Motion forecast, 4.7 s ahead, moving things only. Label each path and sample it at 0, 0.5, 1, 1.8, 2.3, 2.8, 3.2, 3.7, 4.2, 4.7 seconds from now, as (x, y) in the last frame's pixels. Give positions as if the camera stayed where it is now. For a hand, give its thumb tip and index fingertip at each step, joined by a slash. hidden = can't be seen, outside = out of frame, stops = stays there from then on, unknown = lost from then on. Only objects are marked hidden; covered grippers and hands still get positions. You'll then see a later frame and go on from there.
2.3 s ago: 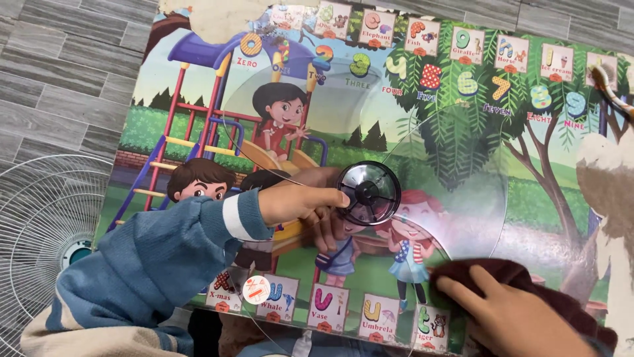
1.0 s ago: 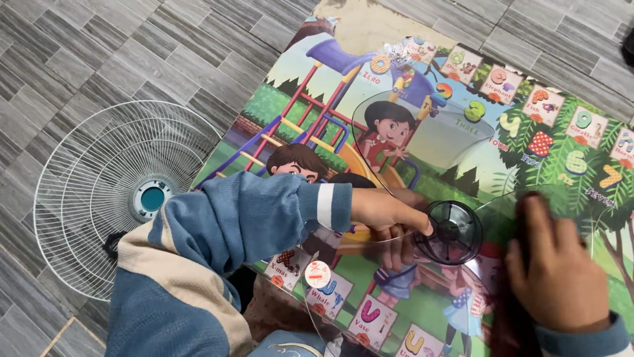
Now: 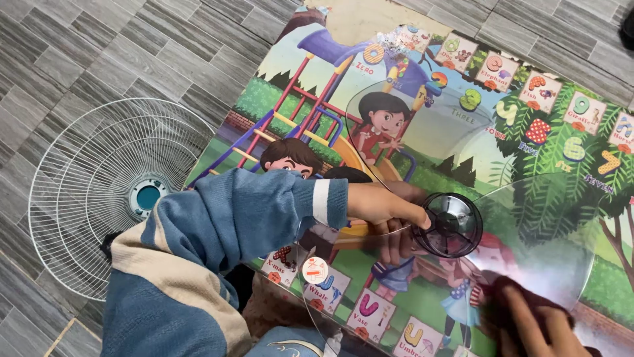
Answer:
transparent fan blade with dark hub: (449, 225) (439, 224) (434, 237) (425, 229) (423, 227) (420, 228) (419, 226) (420, 222) (420, 221) (421, 233)
maroon cloth: (520, 312) outside (514, 293) (518, 288) (511, 302) (520, 306) (520, 324) (533, 355) outside (545, 294)
left hand: (421, 223)/(424, 228) (414, 223)/(416, 231) (410, 235)/(416, 238) (404, 228)/(411, 230) (401, 226)/(410, 224) (398, 227)/(405, 227) (398, 226)/(407, 222) (401, 223)/(410, 220) (401, 220)/(409, 219) (407, 227)/(403, 234)
right hand: (510, 327)/(518, 291) outside (475, 234)/(475, 199) (534, 217)/(549, 186) (501, 233)/(520, 193) (540, 243)/(552, 207) (526, 266)/(540, 225) (528, 303)/(546, 262) outside/(483, 338) (528, 240)/(518, 208)

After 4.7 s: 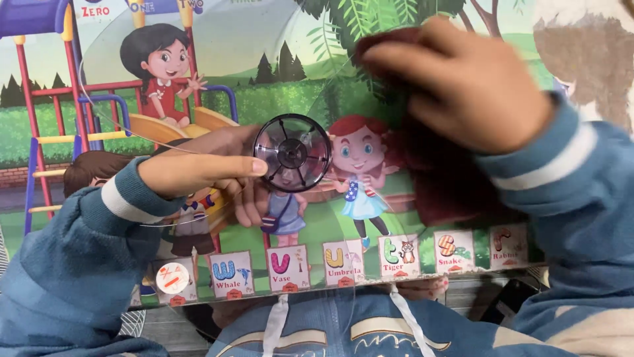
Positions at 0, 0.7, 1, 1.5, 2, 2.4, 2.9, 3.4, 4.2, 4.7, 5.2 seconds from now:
maroon cloth: (446, 144) (441, 129) (443, 130) (434, 174) (449, 158) (451, 178) (451, 181) (470, 170) (487, 197) (485, 212) (455, 126)
left hand: (261, 165)/(280, 162) (259, 170)/(279, 172) (259, 170)/(274, 175) (258, 173)/(276, 173) (258, 171)/(274, 172) (259, 166)/(277, 168) (256, 166)/(272, 168) (256, 161)/(279, 158) (256, 159)/(285, 146) (254, 165)/(279, 157) (258, 172)/(288, 166)
right hand: (409, 84)/(376, 51) (359, 129)/(320, 107) (361, 142)/(337, 125) (381, 150)/(346, 148) (373, 169)/(337, 146) (405, 121)/(374, 92) (382, 209)/(346, 201) (417, 166)/(393, 135) (469, 192)/(436, 160) (515, 229)/(461, 195) (367, 96)/(347, 62)

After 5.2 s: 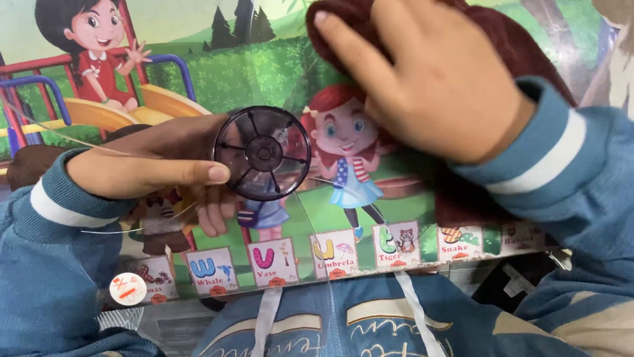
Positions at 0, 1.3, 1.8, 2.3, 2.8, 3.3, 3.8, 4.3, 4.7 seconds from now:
transparent fan blade with dark hub: (263, 153) (270, 151) (263, 151) (264, 151) (262, 146) (264, 147) (266, 150) (268, 138) (266, 144)
maroon cloth: (475, 94) (479, 140) (454, 116) (442, 142) (520, 109) (468, 93) (491, 159) (522, 104) (520, 149)
left hand: (223, 172)/(264, 156) (228, 167)/(272, 146) (223, 172)/(267, 150) (223, 170)/(256, 157) (217, 163)/(250, 156) (223, 165)/(261, 149) (225, 169)/(265, 150) (229, 157)/(260, 151) (228, 165)/(257, 151)
right hand: (355, 59)/(324, 12) (402, 54)/(371, 19) (336, 130)/(313, 106) (346, 189)/(314, 180) (488, 90)/(473, 79) (368, 153)/(315, 131) (408, 264)/(391, 241) (410, 52)/(372, 22) (429, 215)/(403, 192)

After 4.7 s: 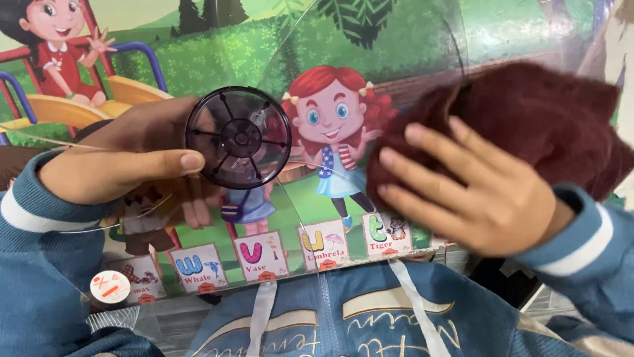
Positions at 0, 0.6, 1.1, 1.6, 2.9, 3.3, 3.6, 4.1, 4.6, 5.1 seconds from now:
transparent fan blade with dark hub: (239, 138) (240, 129) (238, 117) (232, 112) (250, 156) (252, 155) (240, 147) (167, 77) (154, 77) (74, 50)
maroon cloth: (500, 134) (551, 134) (554, 48) (526, 143) (412, 60) (432, 85) (474, 45) (492, 41) (500, 42) (404, 53)
left hand: (198, 161)/(231, 147) (199, 152)/(236, 138) (195, 145)/(228, 116) (190, 140)/(213, 121) (211, 181)/(227, 172) (210, 181)/(235, 163) (198, 178)/(220, 153) (121, 131)/(153, 78) (125, 139)/(156, 72) (82, 119)/(134, 75)
right hand: (412, 206)/(385, 183) (633, 145)/(594, 86) (433, 54)/(392, 7) (433, 203)/(415, 189) (295, 122)/(297, 105) (331, 70)/(327, 60) outside outside outside outside

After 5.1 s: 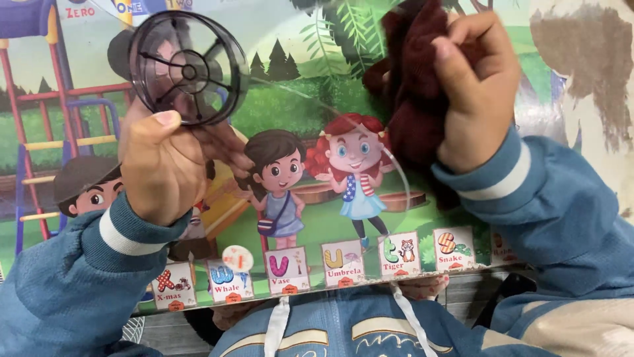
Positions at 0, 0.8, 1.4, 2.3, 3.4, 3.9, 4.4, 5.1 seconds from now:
transparent fan blade with dark hub: (188, 69) (277, 130) (253, 112) (348, 115) (315, 99) (313, 96) (311, 105) (317, 96)
maroon cloth: (416, 94) (381, 117) (375, 154) (487, 164) hidden hidden (479, 172) (418, 171)
left hand: (176, 118)/(213, 92) (265, 174)/(269, 151) (236, 161)/(251, 118) (143, 64)/(202, 83) (142, 64)/(158, 66) (149, 70)/(168, 71) (117, 85)/(154, 75) (142, 131)/(164, 127)
right hand: (441, 49)/(455, 45) (393, 66)/(394, 74) (329, 126)/(338, 121) (523, 138)/(491, 142) unknown

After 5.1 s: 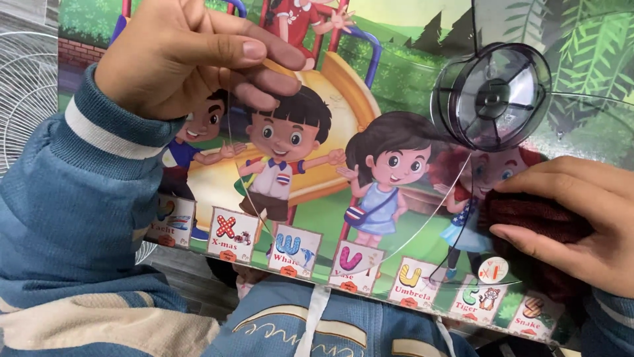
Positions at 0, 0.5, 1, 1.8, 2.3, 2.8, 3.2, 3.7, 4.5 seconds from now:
transparent fan blade with dark hub: (492, 97) (482, 108) (462, 110) stops
maroon cloth: (540, 223) (516, 223) (495, 219) (497, 217) (508, 218) (506, 217) (508, 219) (513, 223) (504, 223)
left hand: (257, 49)/(279, 53) (197, 125)/(274, 89) (278, 198)/(317, 145) (277, 208)/(318, 148) (277, 219)/(322, 144) (211, 180)/(311, 102) (233, 180)/(319, 90) (233, 183)/(323, 88) (205, 167)/(273, 80)
right hand: (506, 237)/(504, 187) (477, 227)/(485, 194) (464, 222)/(471, 191) (468, 222)/(476, 190) (475, 222)/(485, 187) (476, 222)/(485, 187) (477, 227)/(487, 189) (484, 232)/(494, 190) (473, 226)/(484, 193)

